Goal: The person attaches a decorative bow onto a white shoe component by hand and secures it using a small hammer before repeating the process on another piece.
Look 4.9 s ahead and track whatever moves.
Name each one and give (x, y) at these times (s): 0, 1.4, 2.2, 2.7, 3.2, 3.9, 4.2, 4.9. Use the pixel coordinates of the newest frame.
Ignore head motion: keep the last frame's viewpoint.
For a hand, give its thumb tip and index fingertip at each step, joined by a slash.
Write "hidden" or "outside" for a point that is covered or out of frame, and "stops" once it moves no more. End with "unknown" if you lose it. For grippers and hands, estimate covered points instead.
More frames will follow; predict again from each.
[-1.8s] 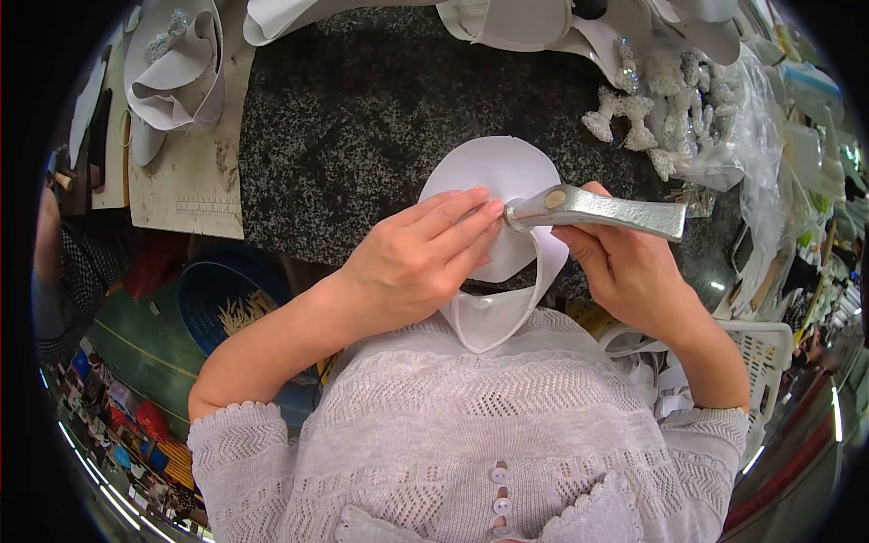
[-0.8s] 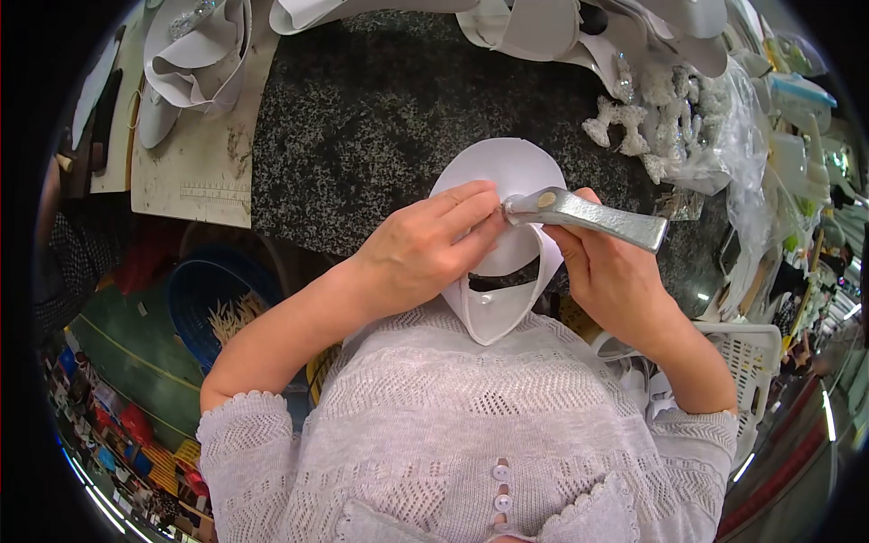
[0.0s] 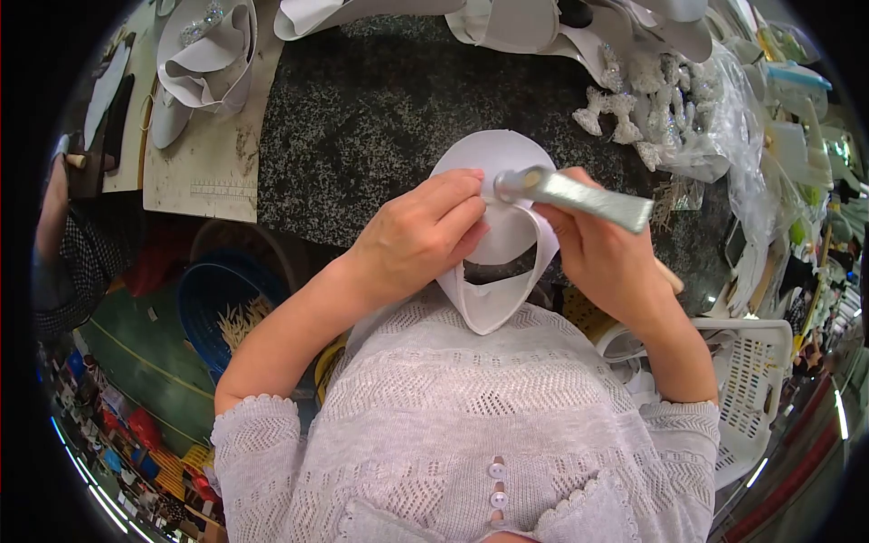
small hammer with wooden handle: (581, 201) (580, 242) (583, 244) (580, 231) (580, 213) (576, 223) (571, 227) (621, 199)
left hand: (473, 225)/(479, 208) (475, 245)/(496, 207) (477, 243)/(498, 206) (479, 243)/(493, 208) (482, 243)/(493, 207) (479, 238)/(491, 207) (478, 234)/(486, 206) (471, 236)/(494, 211)
right hand: (548, 215)/(541, 197) (563, 242)/(569, 222) (559, 240)/(560, 221) (553, 231)/(558, 217) (550, 223)/(540, 204) (543, 227)/(540, 213) (539, 227)/(541, 217) (596, 209)/(592, 195)

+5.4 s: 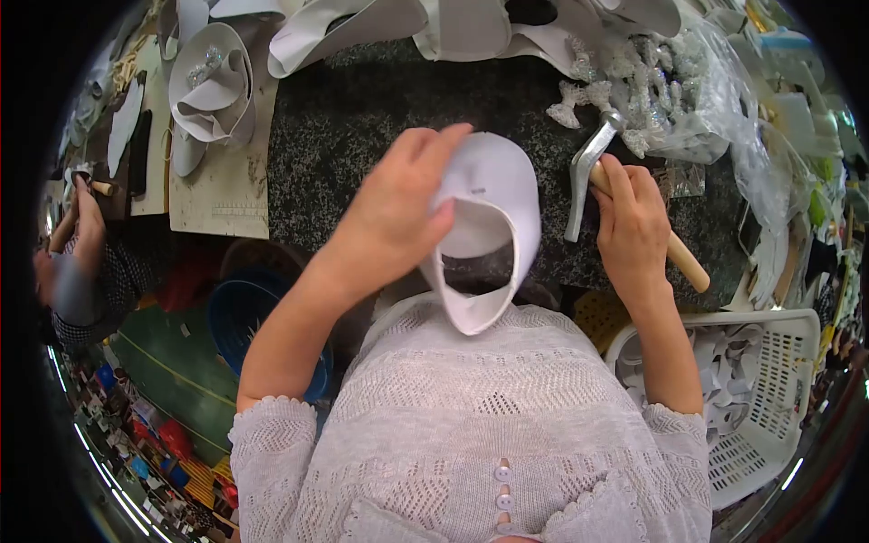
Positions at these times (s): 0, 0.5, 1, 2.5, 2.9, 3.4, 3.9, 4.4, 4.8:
white shoe upper: (481, 224) (474, 201) (512, 227) (507, 113) stops
small hammer with wooden handle: (622, 197) (673, 221) stops
sparkly silver bow: hidden (491, 173) (512, 194) (572, 177) (572, 189) (567, 173) (571, 187) (566, 189) (566, 174)
left hand: (450, 201)/(461, 135) (393, 152)/(444, 142) (497, 215)/(497, 191) (530, 197)/(555, 186) (541, 194)/(559, 171) (536, 191)/(552, 171) (555, 182)/(552, 154) (562, 197)/(558, 188) (552, 172)/(553, 176)
right hand: (605, 190)/(604, 157) (551, 173)/(552, 124) (530, 218)/(538, 184) (585, 179)/(552, 159) (580, 194)/(559, 177) (574, 194)/(563, 165) (575, 196)/(593, 182) (583, 201)/(586, 187) (584, 179)/(588, 162)

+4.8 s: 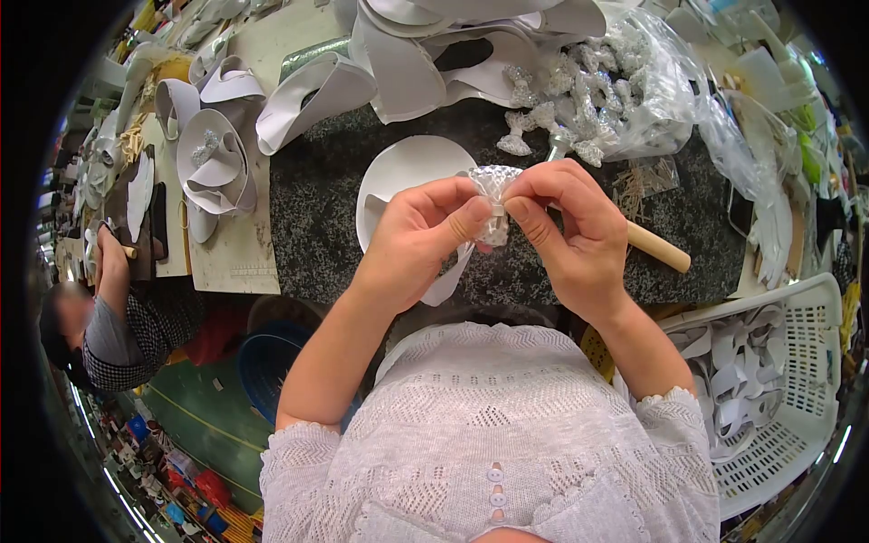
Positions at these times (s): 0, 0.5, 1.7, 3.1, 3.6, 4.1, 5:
white shoe upper: (410, 174) (410, 174) (410, 174) (429, 216) (427, 266) (445, 254) (458, 259)
sparkly silver bow: (494, 204) (489, 217) (492, 220) (482, 188) (456, 238) (468, 274) (473, 277)
left hand: (481, 205)/(488, 207) (473, 207)/(496, 212) (474, 211)/(496, 222) (405, 208)/(383, 154) (432, 237)/(425, 200) (444, 268)/(441, 235) (446, 273)/(455, 251)
right hand: (509, 204)/(510, 187) (502, 212)/(501, 200) (499, 244)/(503, 211) (505, 213)/(493, 174) (470, 244)/(458, 217) (476, 279)/(471, 258) (473, 287)/(480, 263)

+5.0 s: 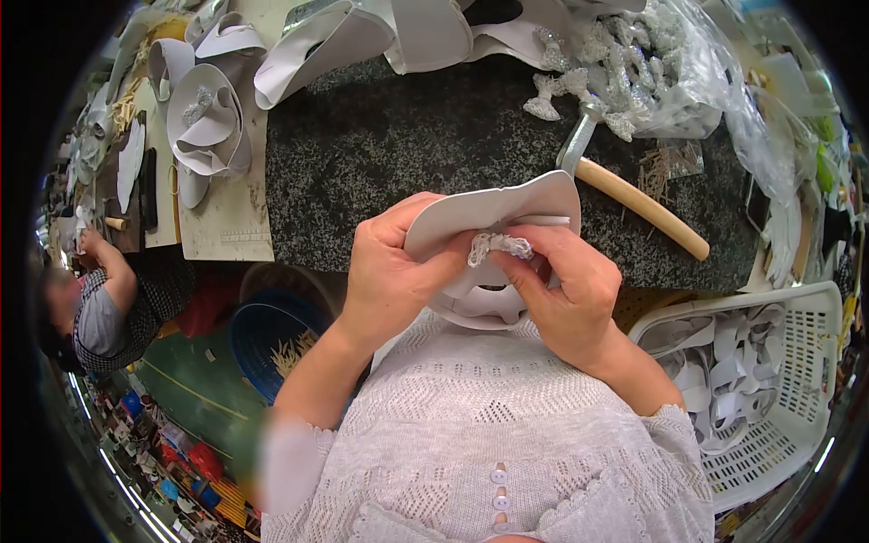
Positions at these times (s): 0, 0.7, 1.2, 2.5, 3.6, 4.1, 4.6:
white shoe upper: (489, 224) (488, 224) (496, 254) (497, 255) (533, 298) (529, 305) (521, 300)
sparkly silver bow: (498, 247) (488, 251) (488, 273) (489, 271) hidden hidden hidden
left hand: (468, 241)/(479, 216) (461, 238)/(470, 216) (465, 258)/(486, 242) (457, 262)/(482, 236) (488, 319)/(514, 276) (478, 325)/(504, 286) (482, 322)/(506, 277)
right hand: (496, 258)/(508, 231) (498, 268)/(501, 241) (499, 253)/(490, 257) (494, 278)/(511, 267) (509, 309)/(523, 273) (512, 313)/(520, 276) (541, 274)/(595, 252)

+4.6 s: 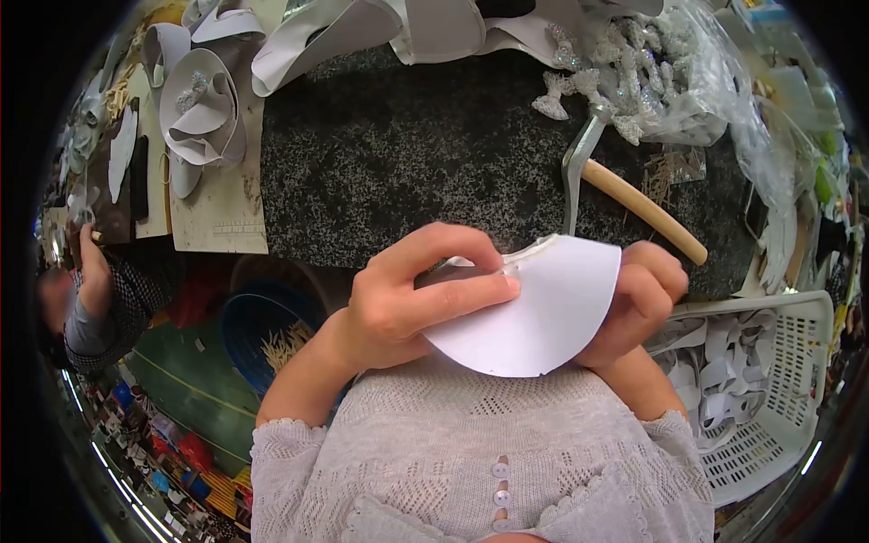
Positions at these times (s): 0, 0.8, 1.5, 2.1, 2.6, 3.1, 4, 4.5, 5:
white shoe upper: (530, 305) (523, 320) (508, 284) (501, 295) (501, 299) (444, 163) (439, 172) (436, 170) (428, 172)
small hammer with wooden handle: (625, 193) (625, 193) (625, 193) (625, 193) (625, 193) (622, 191) (566, 188) (561, 204) (559, 201)
left hand: (488, 325)/(516, 283) (493, 319)/(511, 281) (492, 321)/(500, 286) (484, 324)/(494, 287) (492, 323)/(496, 289) (444, 235)/(459, 228) (439, 245)/(450, 216) (445, 247)/(450, 215) (440, 248)/(442, 217)
right hand: (547, 278)/(605, 260) (524, 306)/(546, 274) (528, 304)/(538, 280) (531, 304)/(523, 285) (521, 301)/(524, 284) (605, 174)/(613, 150) (515, 203)/(516, 194) (508, 214)/(507, 216) (499, 211)/(495, 196)

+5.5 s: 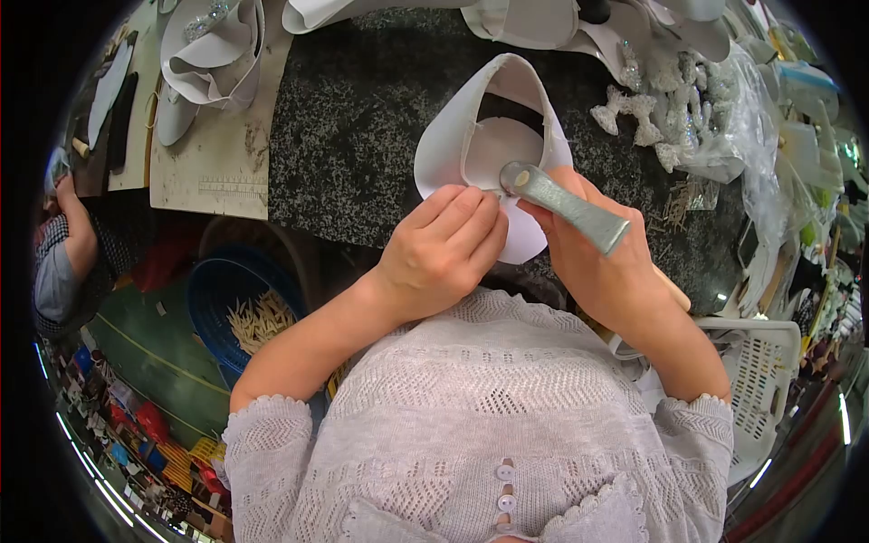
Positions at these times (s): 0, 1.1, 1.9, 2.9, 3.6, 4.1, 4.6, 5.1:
white shoe upper: (489, 160) (498, 157) (496, 157) (497, 203) (511, 202) (500, 176) (509, 179) (517, 178)
small hammer with wooden handle: (573, 212) (578, 263) (588, 204) (557, 153) (543, 112) (566, 131) (494, 104) (482, 114)
left hand: (486, 239)/(497, 213) (487, 245)/(492, 216) (482, 248)/(490, 218) (472, 237)/(491, 216) (467, 236)/(486, 216) (458, 235)/(484, 206) (469, 243)/(512, 207) (478, 240)/(510, 206)
right hand: (535, 207)/(535, 194) (554, 257)/(553, 235) (556, 223)/(547, 206) (500, 195)/(495, 185) (492, 168)/(490, 176) (550, 184)/(553, 174) (476, 127)/(515, 119) (486, 143)/(520, 133)

